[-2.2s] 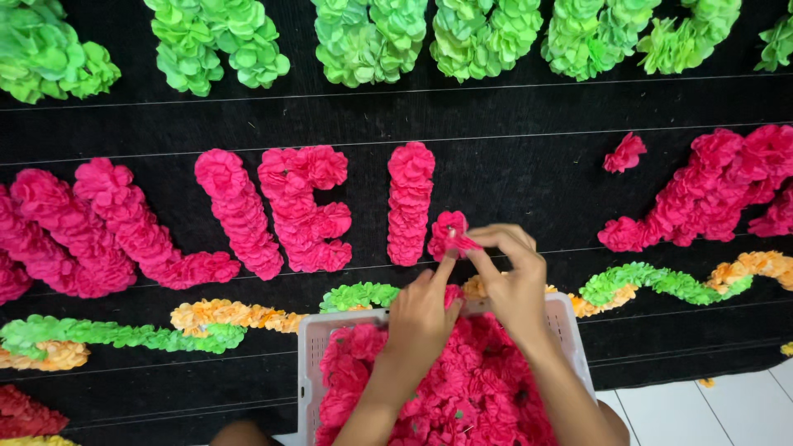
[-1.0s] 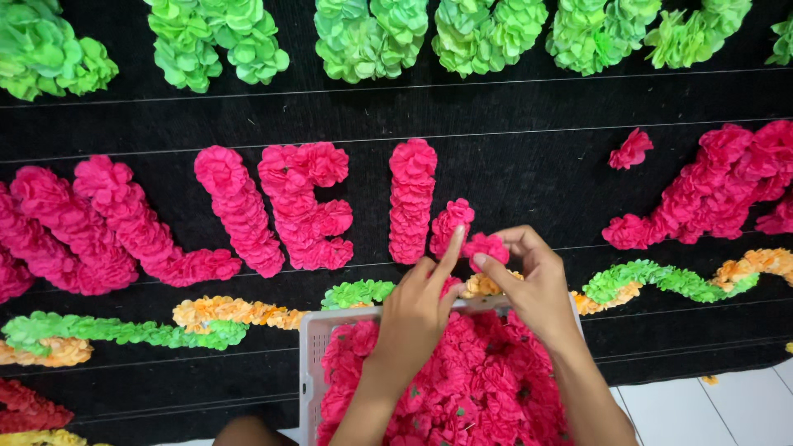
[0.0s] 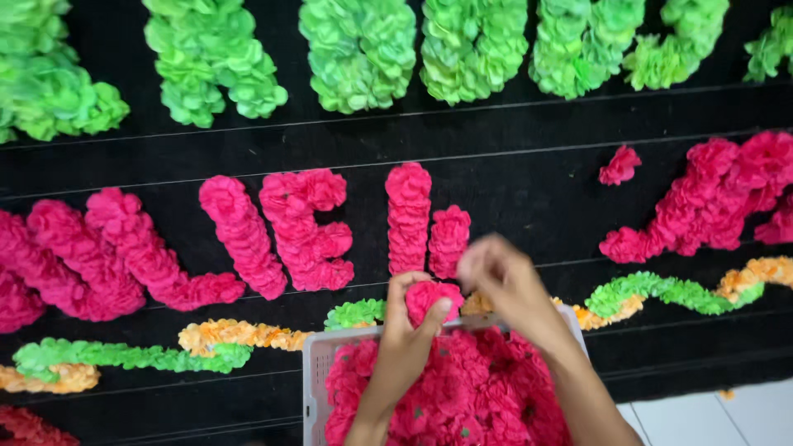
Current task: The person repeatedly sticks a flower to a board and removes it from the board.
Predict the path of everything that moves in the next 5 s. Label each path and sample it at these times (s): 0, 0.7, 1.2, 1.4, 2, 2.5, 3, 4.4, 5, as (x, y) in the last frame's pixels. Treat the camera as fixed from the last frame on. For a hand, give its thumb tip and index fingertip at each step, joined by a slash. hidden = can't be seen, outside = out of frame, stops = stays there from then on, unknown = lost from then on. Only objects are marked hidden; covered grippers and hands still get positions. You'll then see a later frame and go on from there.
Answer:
pink fabric flower: (432, 301) (442, 311) (451, 229) (452, 228) (450, 214) (450, 214) hidden hidden hidden
pink fabric flower: hidden hidden (420, 295) (418, 300) (430, 294) (453, 251) (448, 198) (447, 201) hidden
pink fabric flower: hidden hidden hidden hidden hidden (413, 297) (420, 299) (463, 350) (455, 198)
pink fabric flower: hidden hidden hidden hidden hidden hidden hidden (386, 279) (413, 281)
left hand: (446, 300)/(429, 278) (431, 305)/(432, 300) (413, 300)/(403, 296) (418, 306)/(414, 295) (427, 306)/(422, 291) (422, 303)/(419, 286) (432, 309)/(424, 278) (376, 284)/(373, 282) (412, 294)/(407, 272)
right hand: (457, 270)/(465, 273) (451, 312)/(451, 306) (454, 231)/(452, 227) (457, 223)/(457, 222) (449, 244)/(458, 254) (470, 242)/(466, 236) (460, 195)/(474, 197) (466, 339)/(467, 337) (456, 197)/(462, 201)

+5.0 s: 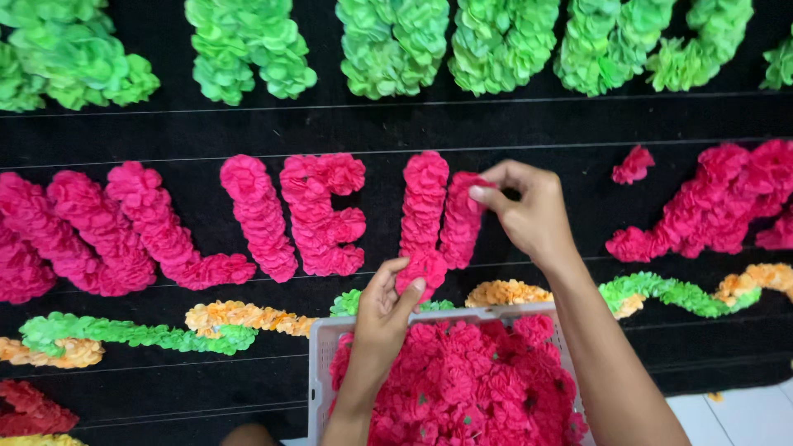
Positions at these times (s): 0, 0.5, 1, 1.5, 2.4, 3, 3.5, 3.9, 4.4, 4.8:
pink fabric flower: (423, 271) (430, 275) (515, 254) (471, 184) (476, 171) (469, 172) (482, 172) stops
bunch of pink fabric flowers: hidden hidden hidden hidden (735, 174) (735, 174) (735, 174) (735, 174) (735, 174) (713, 164)
left hand: (421, 284)/(416, 263) (431, 286)/(425, 257) (442, 252)/(461, 195) (452, 267)/(467, 207) (473, 283)/(465, 207) (465, 268)/(471, 212) (460, 282)/(454, 208) (468, 283)/(464, 214) (470, 312)/(469, 249) (496, 368)/(498, 330)
right hand: (470, 190)/(475, 195) (451, 257)/(451, 256) (515, 250)/(517, 245) (475, 185)/(475, 177) (472, 170)/(474, 163) (469, 169)/(475, 162) (474, 172)/(494, 215) (454, 170)/(478, 218) (563, 174)/(543, 191) (711, 164)/(719, 159)

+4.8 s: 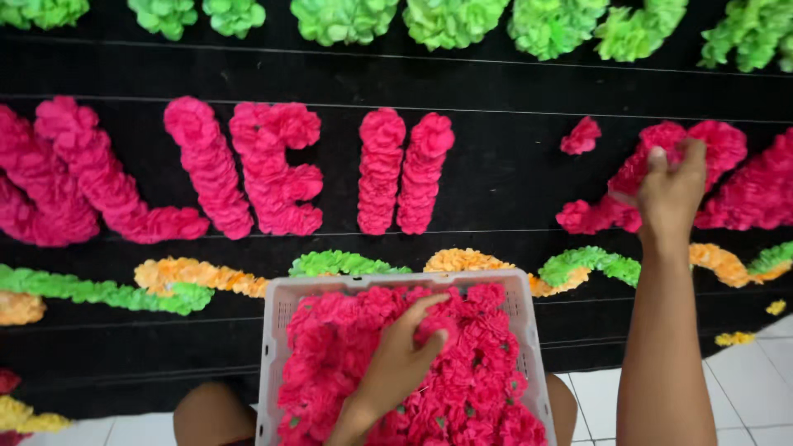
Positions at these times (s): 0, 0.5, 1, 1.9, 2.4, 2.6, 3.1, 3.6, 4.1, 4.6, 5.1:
bunch of pink fabric flowers: (662, 146) (492, 264) (415, 302) (417, 301) (412, 298) (406, 296) (404, 304) (397, 285) (406, 278) (418, 265) (418, 259)
pink fabric flower: hidden hidden (481, 273) (457, 225) (453, 223) (453, 223) hidden hidden hidden hidden hidden
pink fabric flower: hidden hidden hidden hidden (453, 273) (461, 238) (455, 210) (457, 219) hidden hidden hidden
pink fabric flower: hidden hidden hidden hidden hidden hidden hidden (454, 269) (458, 219) (467, 200) (457, 200)
left hand: (444, 330)/(451, 295) (501, 285)/(480, 240) (417, 292)/(417, 286) (425, 308)/(416, 294) (428, 299)/(421, 289) (422, 299)/(415, 290) (424, 317)/(414, 293) (417, 280)/(407, 269) (420, 280)/(410, 257) (429, 270)/(417, 236) (424, 254)/(410, 226)
right hand: (662, 148)/(669, 144) (502, 272)/(503, 267) (477, 272)/(476, 272) (454, 222)/(461, 223) (455, 274)/(457, 276) (467, 242)/(461, 243) (459, 207)/(470, 210) (461, 263)/(462, 269) (462, 218)/(464, 220) (465, 204)/(471, 201) (456, 200)/(465, 195)

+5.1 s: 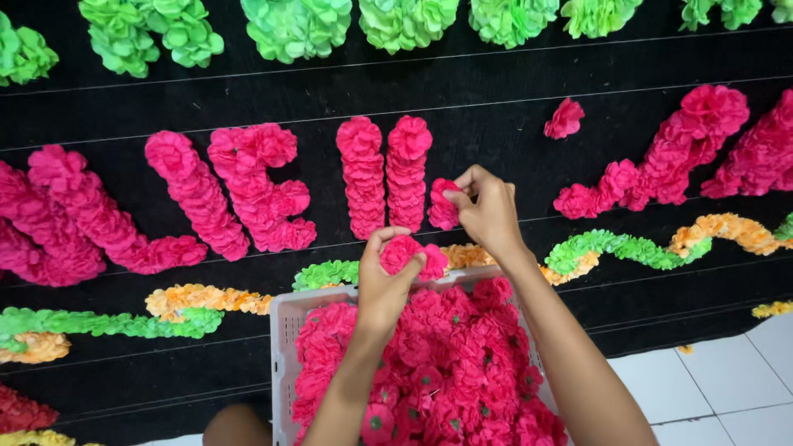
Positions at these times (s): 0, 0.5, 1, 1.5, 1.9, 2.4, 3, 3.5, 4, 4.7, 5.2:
bunch of pink fabric flowers: (410, 258) (397, 248) (408, 260) (396, 256) (414, 262) (433, 237) (455, 175) (460, 162) (456, 160) (456, 160) hidden
pink fabric flower: hidden (461, 233) (452, 194) (447, 177) hidden hidden hidden hidden hidden hidden hidden
pink fabric flower: hidden hidden hidden (437, 225) (450, 186) (452, 175) hidden hidden hidden hidden hidden
bunch of pink fabric flowers: hidden hidden hidden hidden (617, 176) (617, 176) (617, 176) (617, 176) (620, 180) (436, 252) (390, 234)
left hand: (417, 252)/(400, 226) (413, 240)/(394, 222) (416, 258)/(410, 245) (415, 250)/(410, 248) (416, 272)/(417, 256) (433, 251)/(420, 228) (456, 245)/(459, 197) (457, 249)/(456, 191) (503, 293)/(511, 267) (442, 252)/(441, 239) (404, 245)/(391, 223)
right hand: (445, 194)/(453, 188) (455, 233)/(461, 222) (454, 192)/(460, 188) (446, 230)/(450, 231) (456, 190)/(462, 192) (444, 228)/(450, 224) (462, 182)/(464, 175) (468, 161)/(482, 159) (617, 188)/(627, 197) (464, 244)/(463, 249) (472, 183)/(469, 186)

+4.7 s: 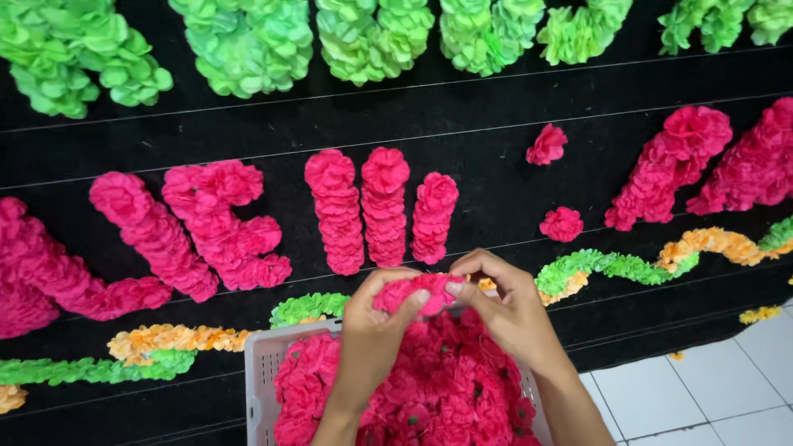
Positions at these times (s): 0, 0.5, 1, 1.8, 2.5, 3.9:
bunch of pink fabric flowers: (418, 295) (369, 274) (398, 271) (417, 261) (436, 251) hidden
pink fabric flower: hidden (452, 214) (442, 180) (440, 175) hidden hidden
pink fabric flower: hidden hidden hidden (488, 225) (440, 172) (444, 172)
left hand: (426, 290)/(425, 275) (385, 281)/(372, 256) (411, 275)/(400, 255) (426, 251)/(443, 186) (435, 253)/(428, 196) (431, 249)/(448, 196)
right hand: (449, 281)/(447, 285) (454, 217)/(451, 220) (441, 174)/(452, 176) (487, 226)/(490, 211) (447, 174)/(457, 164) (450, 176)/(450, 171)

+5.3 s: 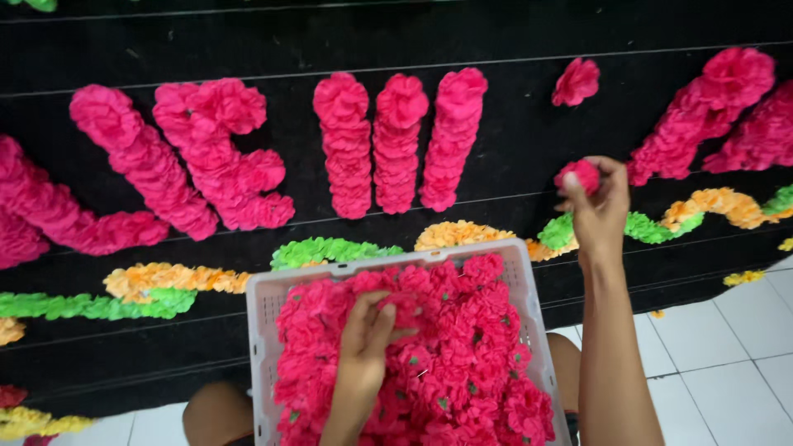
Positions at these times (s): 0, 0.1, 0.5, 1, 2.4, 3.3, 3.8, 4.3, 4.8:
pink fabric flower: (577, 178) (579, 177) (423, 292) (426, 232) (437, 191) (433, 180) (434, 172) hidden hidden
pink fabric flower: (403, 312) (407, 302) (396, 291) (372, 286) (385, 303) (428, 242) (455, 205) (432, 171) (436, 161)
left hand: (390, 308)/(396, 297) (400, 301)/(405, 287) (421, 286)/(419, 271) (376, 288)/(377, 272) (390, 298)/(393, 276) (438, 252)/(450, 211) (433, 248)/(431, 183) (436, 228)/(441, 189) (433, 227)/(432, 170)
right hand: (574, 174)/(587, 170) (572, 170)/(583, 171) (424, 308)/(417, 277) (440, 236)/(437, 233) (445, 189)/(450, 185) (426, 171)/(441, 170) (457, 209)/(463, 200) (438, 173)/(443, 162) (597, 85)/(598, 83)

